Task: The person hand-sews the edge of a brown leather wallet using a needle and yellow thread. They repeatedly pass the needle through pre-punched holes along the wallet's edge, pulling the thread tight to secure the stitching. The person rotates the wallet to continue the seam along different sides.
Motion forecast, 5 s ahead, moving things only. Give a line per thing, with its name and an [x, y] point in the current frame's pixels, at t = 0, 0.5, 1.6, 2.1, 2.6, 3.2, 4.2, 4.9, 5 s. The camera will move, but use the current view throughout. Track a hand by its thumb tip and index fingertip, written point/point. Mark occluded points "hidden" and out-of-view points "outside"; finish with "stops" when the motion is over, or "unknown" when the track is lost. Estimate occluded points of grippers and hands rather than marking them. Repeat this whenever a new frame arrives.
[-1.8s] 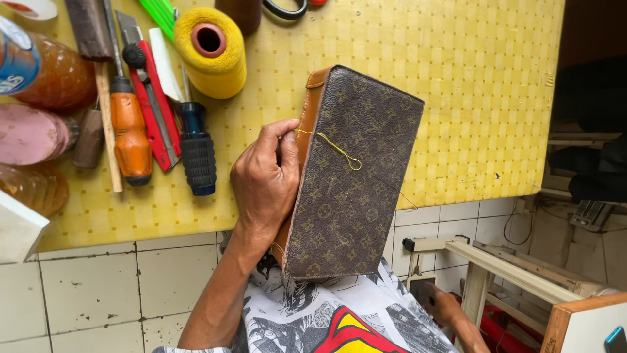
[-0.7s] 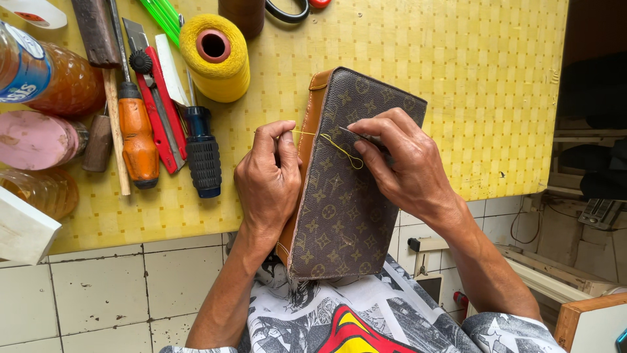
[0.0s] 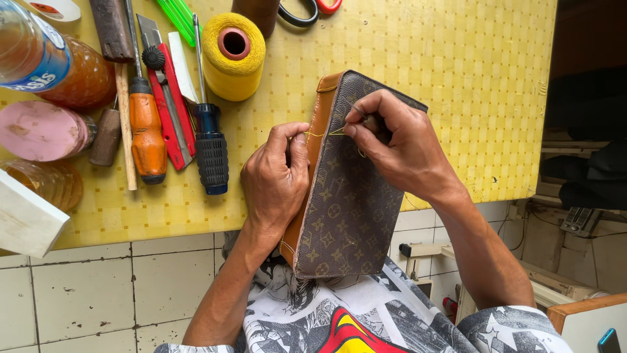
brown monogram leather wallet: [353, 178] [358, 181] [365, 189] [363, 187] [364, 185] [363, 190] [369, 192] [368, 178] [368, 177]
wooden-handled sewing awl needle: [372, 123] [418, 112] [369, 147] [573, 95] [474, 122] [365, 150] [371, 145] [360, 144] [358, 145]
yellow thread strand: [329, 133] [347, 133] [334, 145] [346, 141] [335, 142] [341, 139] [327, 147] [314, 136] [313, 136]
left hand: [300, 135]/[305, 128] [302, 134]/[311, 130] [304, 152]/[312, 148] [285, 152]/[291, 146] [273, 184]/[280, 175] [321, 150]/[324, 146] [314, 153]/[312, 143] [306, 125]/[300, 146] [305, 125]/[299, 146]
right hand: [350, 128]/[353, 124] [396, 121]/[393, 100] [361, 139]/[366, 141] [567, 71]/[564, 85] unknown

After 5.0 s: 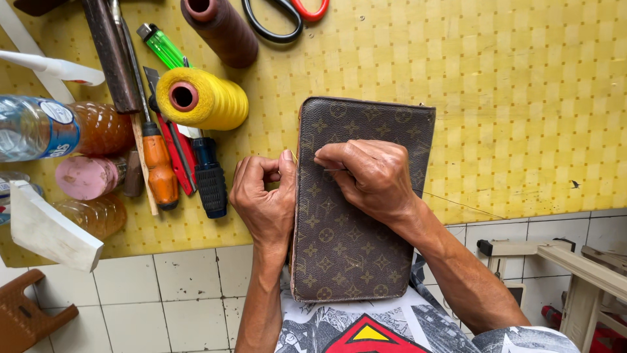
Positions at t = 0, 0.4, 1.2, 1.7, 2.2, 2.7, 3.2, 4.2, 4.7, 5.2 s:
brown monogram leather wallet: [360, 199] [359, 207] [350, 209] [348, 201] [351, 202] [352, 205] [355, 224] [456, 264] [448, 264] [439, 260]
wooden-handled sewing awl needle: [339, 169] [351, 173] [413, 186] [325, 177] [330, 177] [332, 178] [359, 203] [549, 264] [544, 260] [529, 256]
yellow thread strand: [297, 160] [296, 179] hidden hidden hidden hidden hidden hidden hidden hidden
left hand: [285, 150]/[283, 172] [285, 166]/[282, 169] [284, 186]/[288, 151] [295, 179]/[301, 146] [300, 180]/[305, 148] [302, 182]/[306, 150] [321, 212]/[321, 173] [486, 270]/[505, 243] [475, 270]/[488, 249] [460, 260]/[470, 254]
right hand: [321, 156]/[319, 159] [333, 163]/[330, 163] [401, 190]/[392, 165] [330, 189]/[317, 170] [340, 188]/[322, 174] [348, 186]/[324, 176] [379, 215]/[351, 203] [525, 265]/[528, 254] [511, 252]/[515, 251] [497, 248]/[502, 249]

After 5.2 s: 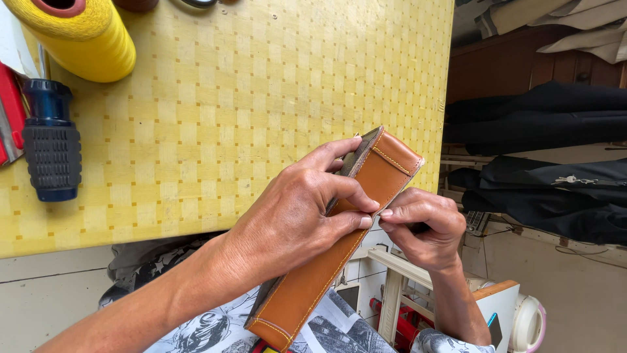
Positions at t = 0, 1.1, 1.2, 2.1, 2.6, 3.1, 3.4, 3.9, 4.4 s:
brown monogram leather wallet: [336, 238] [345, 236] [343, 234] [337, 237] [371, 239] [332, 217] [302, 184] [330, 185] [330, 185]
wooden-handled sewing awl needle: [402, 222] [400, 211] [399, 212] [400, 218] [428, 223] [388, 192] [353, 120] [370, 123] [376, 124]
yellow thread strand: hidden [375, 207] [373, 207] [357, 207] [409, 216] [353, 189] [316, 122] [308, 134] [357, 114]
left hand: [368, 220]/[376, 213] [370, 216]/[376, 203] [370, 216]/[375, 205] [374, 218]/[375, 209] [395, 221]/[375, 221] [337, 210]/[329, 212] [291, 146]/[280, 151] [234, 177]/[233, 168] [335, 102]/[340, 92]
right hand: [381, 219]/[385, 218] [384, 218]/[388, 211] [382, 217]/[388, 210] [378, 217]/[385, 214] [405, 222]/[414, 218] [367, 193]/[369, 189] [328, 126]/[324, 119] [350, 126]/[350, 120] [354, 129]/[360, 122]

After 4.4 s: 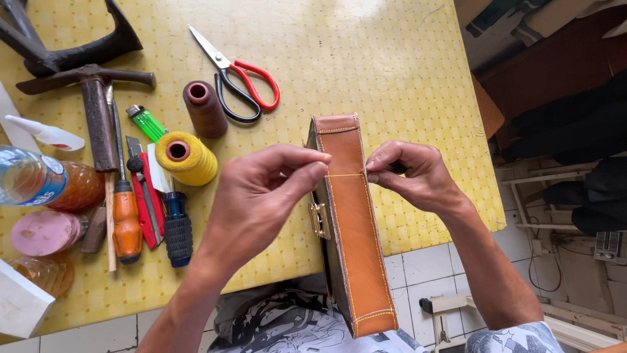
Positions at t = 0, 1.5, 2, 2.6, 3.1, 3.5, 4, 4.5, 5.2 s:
brown monogram leather wallet: [351, 226] [355, 215] [354, 219] [337, 218] [349, 223] [293, 228] [317, 229] stops
wooden-handled sewing awl needle: [387, 170] [393, 181] [387, 183] [389, 171] [394, 176] [371, 178] [352, 188] [367, 200] [308, 204]
yellow thread strand: [343, 175] [371, 168] [363, 173] [356, 179] [375, 169] [312, 184] [303, 185] [291, 190] [278, 190]
left hand: [324, 171]/[329, 163] [347, 173]/[342, 177] [355, 169]/[338, 169] [335, 146]/[324, 154] [337, 180]/[316, 181] [264, 190]/[262, 190] [252, 197]/[253, 200] [235, 205]/[236, 208] [238, 206]/[239, 209]
right hand: [370, 178]/[373, 172] [381, 177]/[382, 183] [377, 176]/[373, 178] [407, 141]/[386, 160] [404, 150]/[388, 172] [374, 169]/[369, 180] [351, 181]/[341, 186] [355, 200]/[351, 194] [299, 204]/[300, 201]

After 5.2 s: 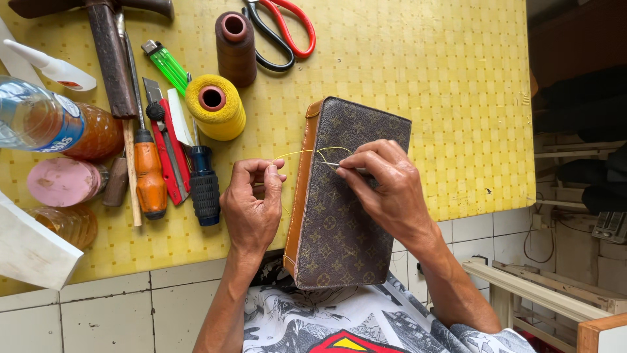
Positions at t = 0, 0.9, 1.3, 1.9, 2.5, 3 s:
brown monogram leather wallet: [348, 193] [366, 194] [363, 198] [355, 198] [351, 200] [354, 194]
wooden-handled sewing awl needle: [351, 169] [425, 168] [395, 174] [350, 184] [353, 177] [357, 161]
yellow thread strand: [315, 151] [334, 174] [319, 178] [314, 181] [303, 183] [302, 179]
left hand: [271, 166]/[272, 169] [313, 219]/[313, 217] [254, 245]/[252, 245] [304, 185]/[303, 183] [253, 163]/[263, 173] [297, 183]/[281, 190]
right hand: [340, 168]/[342, 166] [424, 162]/[427, 159] unknown

